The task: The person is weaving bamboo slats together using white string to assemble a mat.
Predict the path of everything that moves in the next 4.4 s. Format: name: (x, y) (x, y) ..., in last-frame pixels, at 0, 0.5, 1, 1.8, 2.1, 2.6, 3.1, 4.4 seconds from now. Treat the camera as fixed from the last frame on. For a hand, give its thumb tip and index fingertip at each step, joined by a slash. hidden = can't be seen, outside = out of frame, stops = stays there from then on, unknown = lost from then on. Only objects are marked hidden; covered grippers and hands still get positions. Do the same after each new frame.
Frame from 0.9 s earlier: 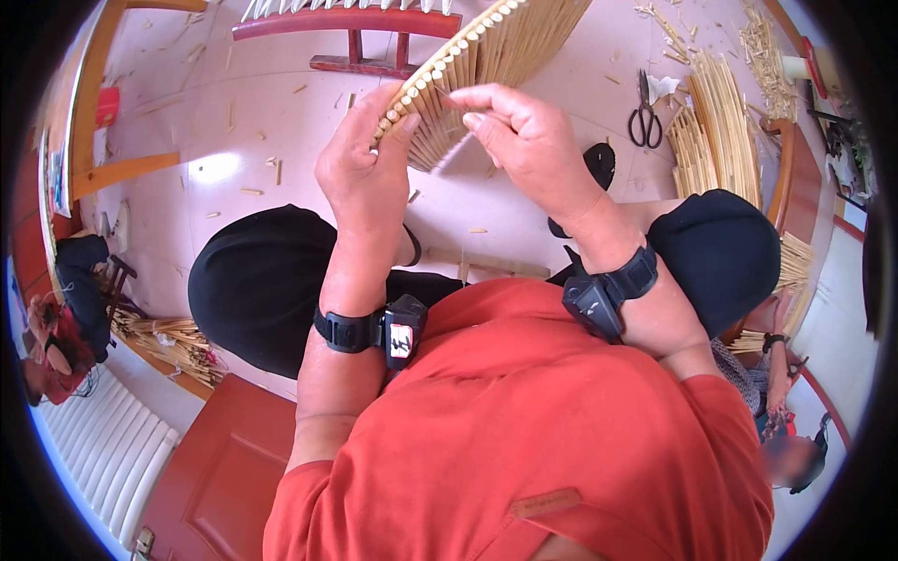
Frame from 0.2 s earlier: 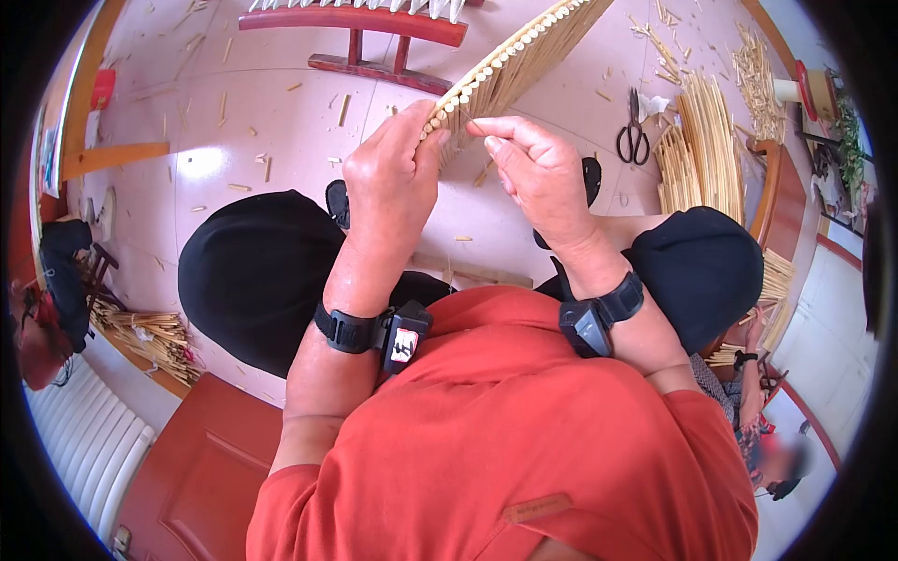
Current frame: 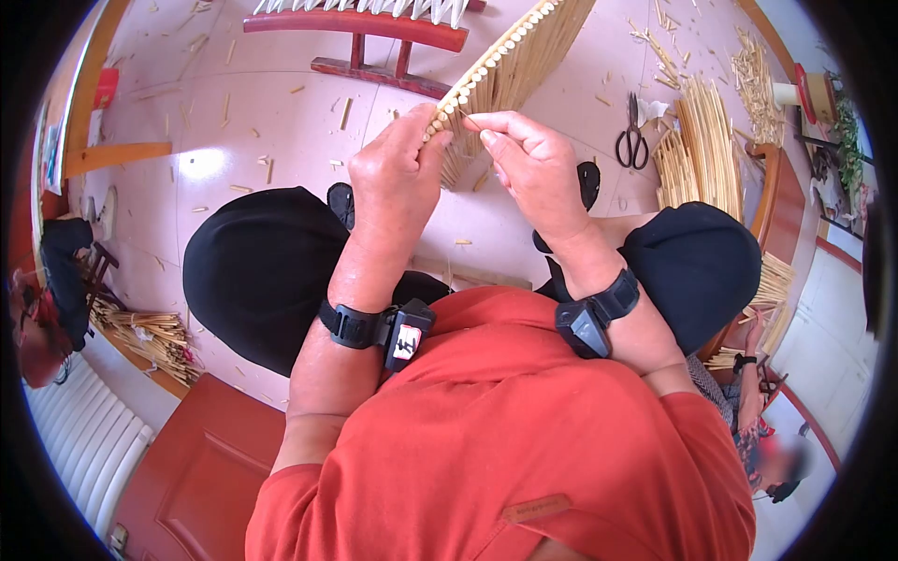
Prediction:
woven bamboo slat mat: (508, 67) (543, 62) (819, 290) (458, 42) (461, 59) (478, 50) (477, 54) (448, 50)
needle with white string: (464, 118) (475, 119) (617, 227) hidden hidden hidden hidden hidden
left hand: (441, 133)/(433, 108) (454, 138)/(450, 111) (538, 380)/(581, 344) (375, 169)/(295, 139) (408, 164)/(393, 155) (397, 155)/(394, 150) (405, 161)/(408, 152) (370, 144)/(375, 126)
right hand: (486, 136)/(467, 128) (481, 126)/(480, 127) (575, 346)/(608, 346) (438, 155)/(424, 168) (424, 156)/(408, 159) (425, 150)/(413, 158) (445, 130)/(424, 138) (364, 168)/(368, 164)

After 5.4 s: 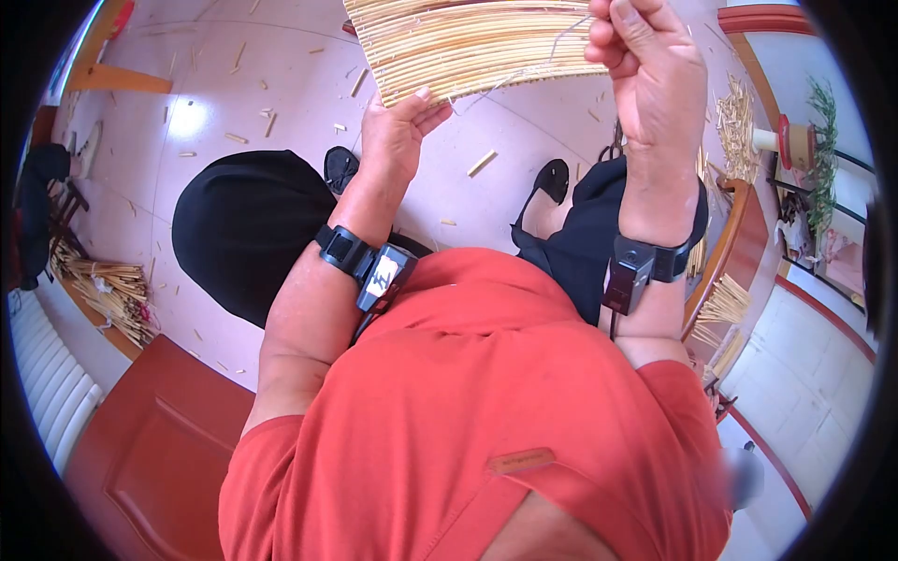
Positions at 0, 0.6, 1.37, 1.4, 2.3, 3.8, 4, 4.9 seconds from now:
woven bamboo slat mat: (477, 42) (500, 32) (480, 28) (482, 25) (504, 29) (488, 17) (472, 27) (484, 9)
needle with white string: (540, 59) (475, 88) hidden hidden (508, 120) (508, 3) (442, 7) (451, 28)
left hand: (425, 90)/(419, 72) (423, 81)/(420, 68) (428, 81)/(425, 63) (429, 81)/(427, 63) (436, 75)/(385, 28) (359, 56)/(337, 53) (386, 69)/(397, 69) (370, 42)/(385, 40)
right hand: outside (476, 94)/(479, 84) (461, 68)/(446, 82) (462, 61)/(445, 78) (529, 146)/(523, 161) outside (499, 13)/(495, 18) (469, 41)/(470, 39)

